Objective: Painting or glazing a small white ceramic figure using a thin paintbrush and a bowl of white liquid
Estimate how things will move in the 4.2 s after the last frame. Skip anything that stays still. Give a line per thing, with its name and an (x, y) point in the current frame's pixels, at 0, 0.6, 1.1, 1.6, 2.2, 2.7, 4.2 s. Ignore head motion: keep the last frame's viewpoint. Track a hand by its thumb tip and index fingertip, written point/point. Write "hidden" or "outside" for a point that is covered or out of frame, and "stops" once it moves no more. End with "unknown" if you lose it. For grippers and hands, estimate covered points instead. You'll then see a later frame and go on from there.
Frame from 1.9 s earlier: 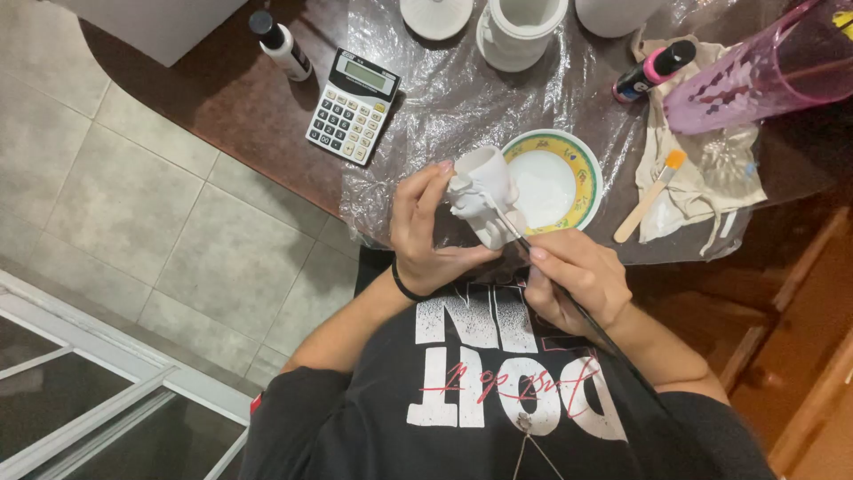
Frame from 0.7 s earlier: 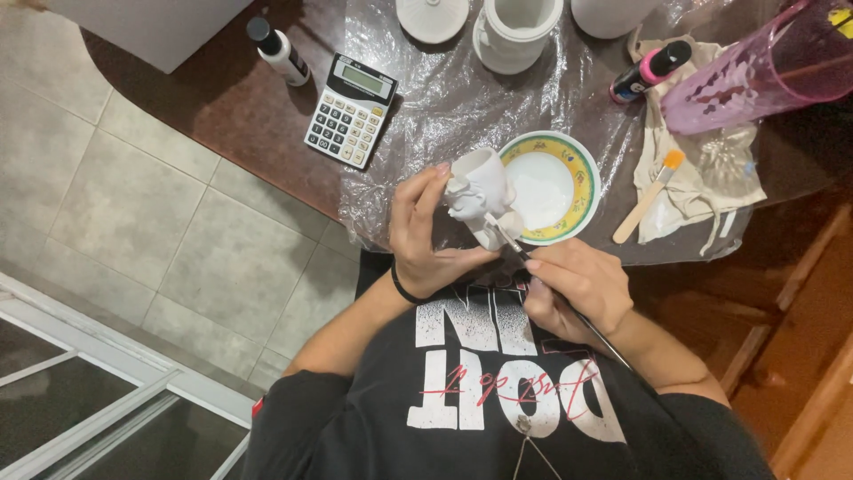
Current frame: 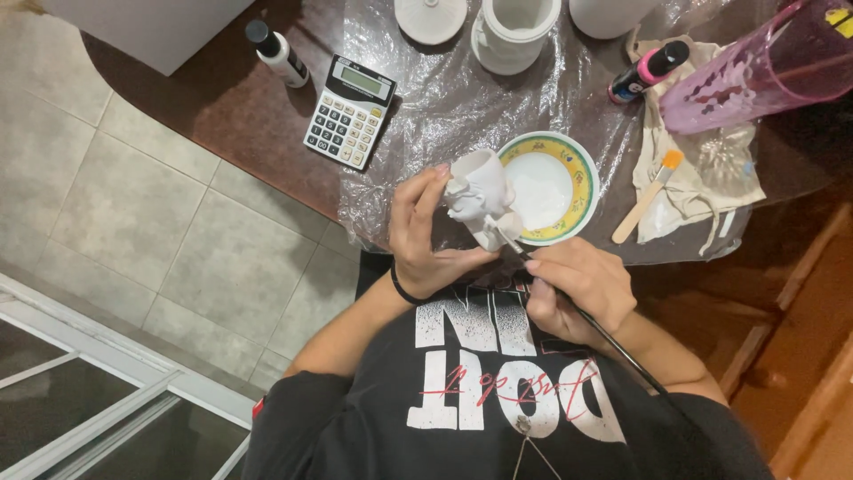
white ceramic head figure: (481, 199) (481, 199) (481, 198) (472, 209) (476, 214) (480, 219) (484, 222)
thin long black paintbrush: (586, 317) (585, 315) (674, 282) (633, 217) (687, 307) (633, 325) (645, 335)
left hand: (508, 236)/(444, 175) (508, 234)/(444, 173) (503, 232)/(442, 175) (495, 240)/(439, 174) (502, 262)/(454, 171) (506, 264)/(461, 175) (502, 262)/(468, 179)
right hand: (538, 276)/(524, 266) (541, 275)/(526, 264) (638, 247)/(626, 241) (580, 200)/(571, 204) (614, 262)/(598, 254) (561, 263)/(553, 260) (554, 262)/(549, 251)

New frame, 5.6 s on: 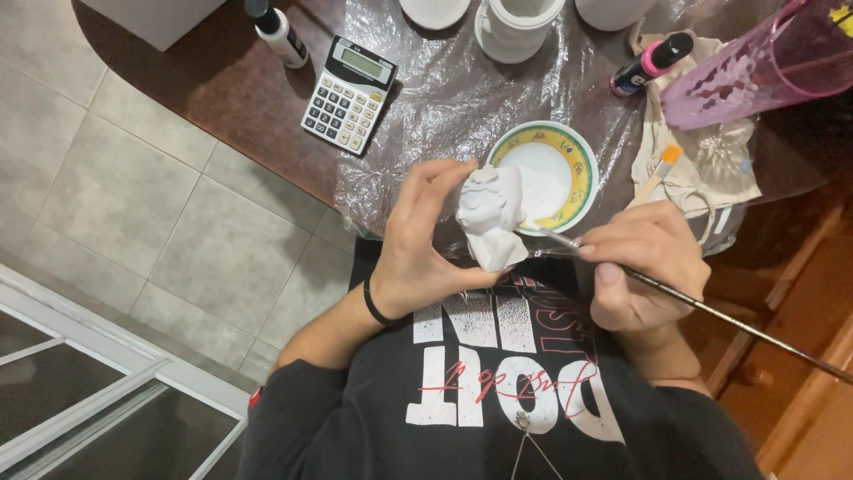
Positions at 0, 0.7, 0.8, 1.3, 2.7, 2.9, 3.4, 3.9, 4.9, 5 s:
white ceramic head figure: (490, 215) (491, 221) (490, 222) (492, 227) (492, 230) (492, 230) (492, 229) (477, 215) (475, 210) (472, 210)
thin long black paintbrush: (682, 297) (663, 349) (654, 342) (669, 318) (684, 319) (689, 308) (686, 314) (798, 257) (787, 261) (794, 268)
left hand: (511, 267)/(471, 166) (503, 273)/(466, 172) (504, 269)/(465, 172) (503, 278)/(469, 180) (501, 274)/(465, 183) (502, 277)/(468, 185) (504, 275)/(469, 186) (489, 274)/(445, 173) (489, 256)/(442, 169) (487, 255)/(440, 171)
right hand: (606, 258)/(585, 254) (579, 289)/(560, 280) (585, 288)/(567, 275) (586, 269)/(566, 259) (601, 286)/(580, 282) (610, 278)/(582, 276) (600, 278)/(580, 274) (792, 239)/(785, 239) (740, 229)/(728, 239) (743, 233)/(734, 243)

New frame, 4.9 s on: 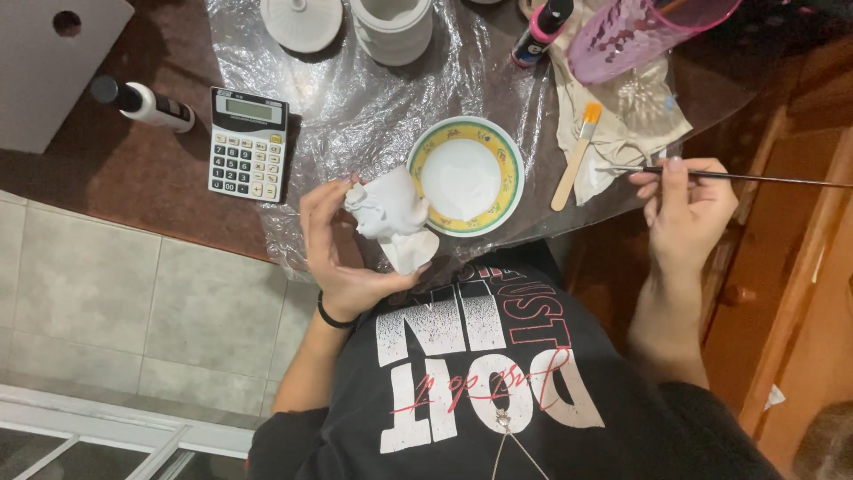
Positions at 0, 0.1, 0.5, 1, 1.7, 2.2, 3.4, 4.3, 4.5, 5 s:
white ceramic head figure: (393, 219) (391, 219) (410, 237) (422, 254) (364, 203) (409, 214) (417, 220) stops
thin long black paintbrush: (726, 176) (734, 182) (581, 248) (497, 218) (576, 156) (560, 183) (578, 285) (600, 264) (599, 263) (595, 272)
left hand: (424, 259)/(345, 189) (422, 258)/(344, 191) (441, 292)/(357, 199) (440, 318)/(375, 202) (413, 242)/(323, 182) (448, 258)/(367, 189) (449, 258)/(387, 200) stops
right hand: (674, 157)/(667, 169) (677, 160)/(672, 172) (514, 256)/(528, 185) (450, 301)/(449, 187) (574, 159)/(541, 144) (500, 181)/(492, 182) (506, 259)/(508, 245) (512, 236)/(508, 226) (512, 238)/(510, 227) (505, 245)/(504, 233)

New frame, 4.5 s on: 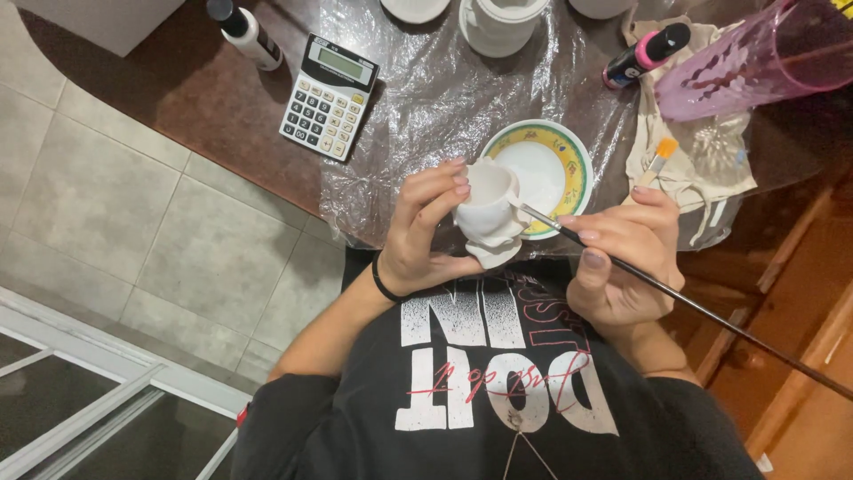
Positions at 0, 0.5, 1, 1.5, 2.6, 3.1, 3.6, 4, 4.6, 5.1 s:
thin long black paintbrush: (673, 293) (668, 301) (672, 304) (673, 308) (660, 227) (673, 261) (763, 284) (744, 293) (630, 221) (646, 318)
left hand: (506, 253)/(470, 188) (506, 255)/(470, 188) (506, 252)/(467, 188) (507, 251)/(467, 184) (504, 260)/(462, 186) (503, 259)/(462, 187) (510, 252)/(464, 186) (507, 251)/(461, 185) (507, 249)/(454, 177) (502, 249)/(454, 177)
right hand: (589, 250)/(583, 239) (581, 254)/(576, 243) (587, 264)/(580, 252) (586, 267)/(577, 257) (642, 223)/(624, 219) (642, 250)/(623, 240) (713, 232)/(700, 229) (696, 244)/(684, 244) (576, 202)/(568, 204) (574, 277)/(570, 261)

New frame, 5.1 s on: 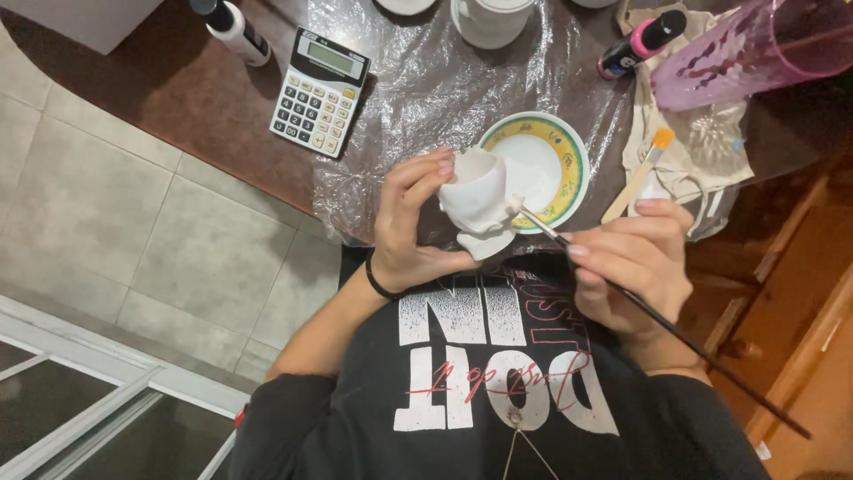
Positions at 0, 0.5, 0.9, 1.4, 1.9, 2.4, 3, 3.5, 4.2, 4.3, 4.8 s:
thin long black paintbrush: (649, 311) (667, 306) (638, 322) (652, 338) (648, 177) (659, 229) (656, 241) (657, 241) (671, 202) (673, 204) (659, 294)
left hand: (501, 243)/(450, 170) (499, 242)/(449, 170) (502, 248)/(453, 171) (499, 249)/(453, 171) (492, 258)/(426, 162) stops
right hand: (575, 270)/(571, 254) (578, 265)/(560, 248) (553, 274)/(540, 259) (560, 284)/(548, 269) (557, 191)/(540, 192) (535, 231)/(528, 228) (536, 226)/(524, 217) (562, 233)/(545, 229) (592, 196)/(574, 204) (613, 195)/(593, 200) (572, 252)/(559, 229)

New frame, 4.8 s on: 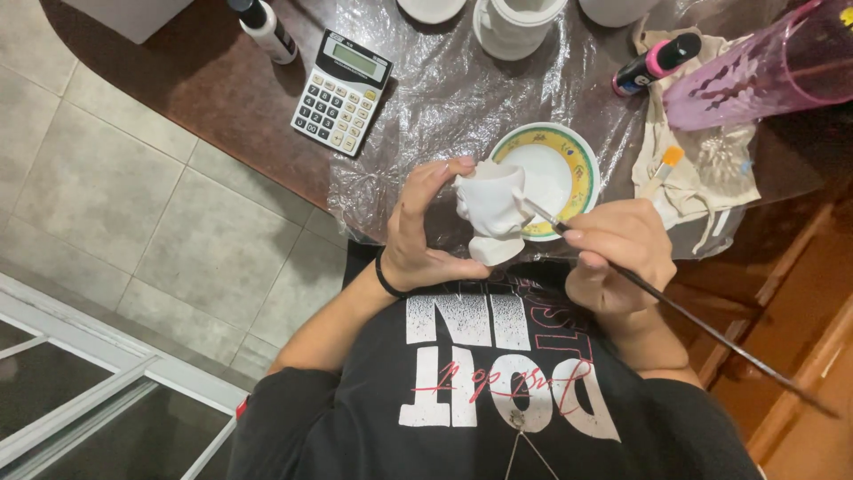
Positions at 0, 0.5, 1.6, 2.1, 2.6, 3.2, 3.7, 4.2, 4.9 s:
thin long black paintbrush: (666, 301) (681, 258) (692, 259) (681, 285) (647, 305) (647, 349) (639, 354) (596, 308) (682, 272)
left hand: (506, 261)/(448, 166) (506, 261)/(446, 165) (505, 262)/(448, 167) (504, 263)/(450, 171) (503, 266)/(454, 174) (504, 266)/(460, 181) (504, 270)/(460, 184) (502, 236)/(487, 186) (501, 225)/(496, 213)
right hand: (583, 258)/(569, 236) (601, 227)/(578, 217) (626, 230)/(595, 222) (602, 247)/(579, 228) (575, 260)/(561, 235) (552, 285)/(543, 263) (548, 297)/(536, 278) (546, 277)/(535, 247) (634, 260)/(599, 244)

